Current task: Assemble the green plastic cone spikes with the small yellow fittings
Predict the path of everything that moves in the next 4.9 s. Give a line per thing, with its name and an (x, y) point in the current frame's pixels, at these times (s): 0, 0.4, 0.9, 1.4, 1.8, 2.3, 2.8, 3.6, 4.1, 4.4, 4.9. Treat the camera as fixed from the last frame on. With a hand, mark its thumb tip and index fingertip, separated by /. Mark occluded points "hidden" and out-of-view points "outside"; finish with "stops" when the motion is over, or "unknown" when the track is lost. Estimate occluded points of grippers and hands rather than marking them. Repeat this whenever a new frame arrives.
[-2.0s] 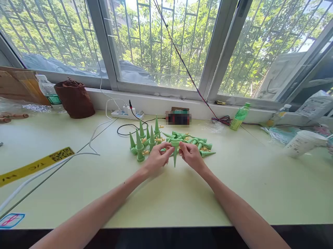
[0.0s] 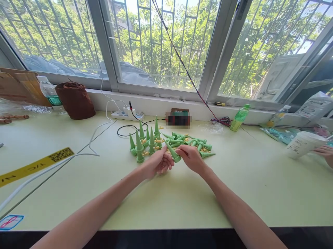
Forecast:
left hand: (170, 143)/(173, 165) (171, 144)/(173, 168) (170, 145)/(175, 164) (172, 148)/(176, 162) (176, 151)/(176, 160) (180, 160)/(175, 156) (179, 159)/(174, 151) (175, 148)/(177, 160) (179, 156)/(173, 159) (175, 148)/(174, 154) (176, 148)/(177, 163)
right hand: (177, 149)/(180, 157) (176, 150)/(179, 157) (177, 150)/(182, 157) (179, 148)/(185, 156) (179, 147)/(185, 156) (180, 144)/(187, 156) (180, 142)/(187, 156) (178, 148)/(183, 158) (177, 146)/(186, 159) (180, 143)/(185, 157) (180, 148)/(185, 157)

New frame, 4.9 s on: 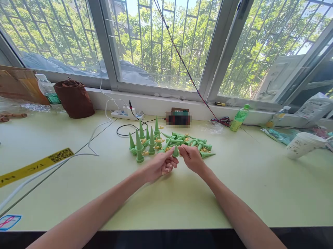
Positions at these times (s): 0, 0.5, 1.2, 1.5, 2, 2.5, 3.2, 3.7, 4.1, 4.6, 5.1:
left hand: (176, 148)/(177, 162) (180, 157)/(176, 155) (173, 144)/(175, 162) (175, 150)/(175, 160) (179, 159)/(175, 160) (179, 155)/(172, 162) (177, 152)/(177, 149) (177, 153)/(177, 150) (175, 148)/(173, 149) (175, 149)/(172, 152) (175, 149)/(173, 154)
right hand: (180, 147)/(185, 157) (178, 145)/(186, 158) (179, 147)/(182, 157) (179, 148)/(184, 158) (178, 146)/(185, 159) (177, 146)/(183, 159) (174, 153)/(185, 160) (174, 156)/(183, 162) (175, 158)/(180, 163) (174, 159)/(177, 164) (174, 161)/(179, 164)

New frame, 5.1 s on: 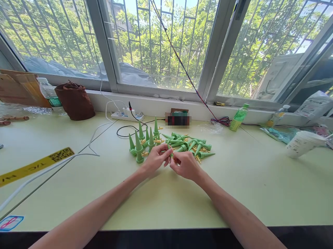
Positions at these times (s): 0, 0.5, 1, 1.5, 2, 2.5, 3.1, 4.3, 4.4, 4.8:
green plastic cone spike: (171, 153) (171, 153) (171, 152) (176, 159) (176, 153) (176, 161) (172, 154) (166, 149) stops
small yellow fitting: hidden hidden hidden (178, 166) (179, 157) (181, 163) (178, 155) hidden hidden hidden
left hand: (175, 150)/(172, 155) (174, 150)/(171, 155) (174, 150)/(172, 154) (186, 157)/(176, 159) (189, 149)/(178, 149) (186, 153)/(178, 157) (177, 150)/(172, 155) (171, 145)/(170, 148) stops
right hand: (173, 161)/(178, 165) (173, 161)/(178, 165) (170, 157)/(180, 164) (183, 143)/(184, 155) (182, 147)/(184, 156) (184, 144)/(184, 149) (184, 152)/(180, 152) (173, 154)/(167, 155) stops

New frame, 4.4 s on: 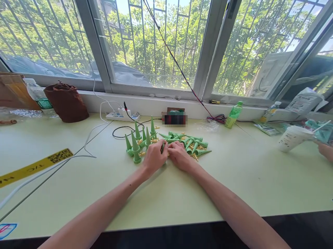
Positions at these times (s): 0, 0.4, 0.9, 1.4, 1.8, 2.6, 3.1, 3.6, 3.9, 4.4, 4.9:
right hand: (170, 154)/(165, 155) (171, 154)/(166, 154) (172, 151)/(168, 152) (176, 145)/(171, 145) (174, 145)/(174, 149) (173, 146)/(175, 148) (171, 150)/(171, 151) (171, 154)/(171, 153) (171, 153)/(171, 153) (171, 154)/(172, 153) (172, 153)/(173, 156)

